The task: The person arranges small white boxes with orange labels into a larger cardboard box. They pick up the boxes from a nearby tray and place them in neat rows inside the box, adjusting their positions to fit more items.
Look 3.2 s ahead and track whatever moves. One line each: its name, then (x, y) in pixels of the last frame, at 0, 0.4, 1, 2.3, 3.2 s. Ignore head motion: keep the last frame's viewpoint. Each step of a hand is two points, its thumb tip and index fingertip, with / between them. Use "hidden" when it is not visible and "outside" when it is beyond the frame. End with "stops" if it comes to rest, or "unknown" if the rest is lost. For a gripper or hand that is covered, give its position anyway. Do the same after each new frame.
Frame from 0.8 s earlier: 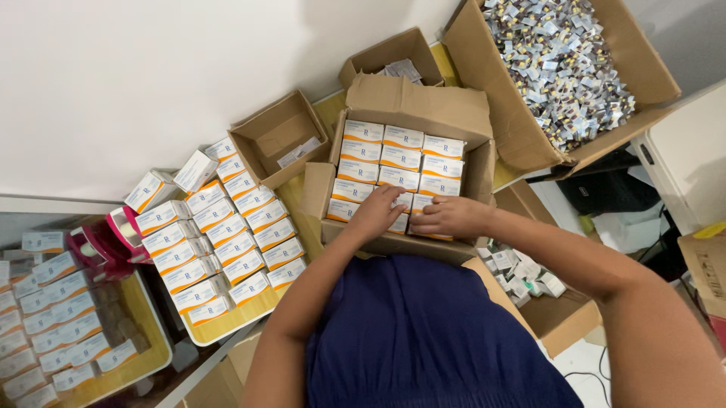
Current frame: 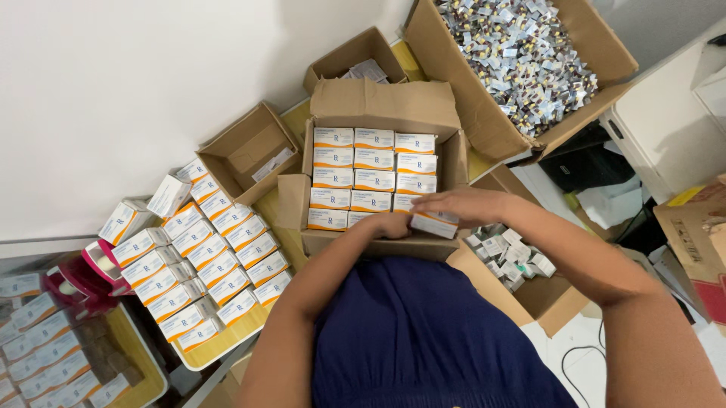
small white box with orange stripe: (433, 224) (421, 224) (412, 224) (422, 229) (415, 227)
left hand: (406, 233)/(412, 231) (376, 203)/(383, 191) (368, 193)/(369, 185) (405, 202)/(424, 173) (396, 217)/(423, 177)
right hand: (452, 229)/(411, 211) (437, 225)/(399, 226) (415, 230)/(394, 227) (440, 235)/(406, 217) (421, 230)/(405, 217)

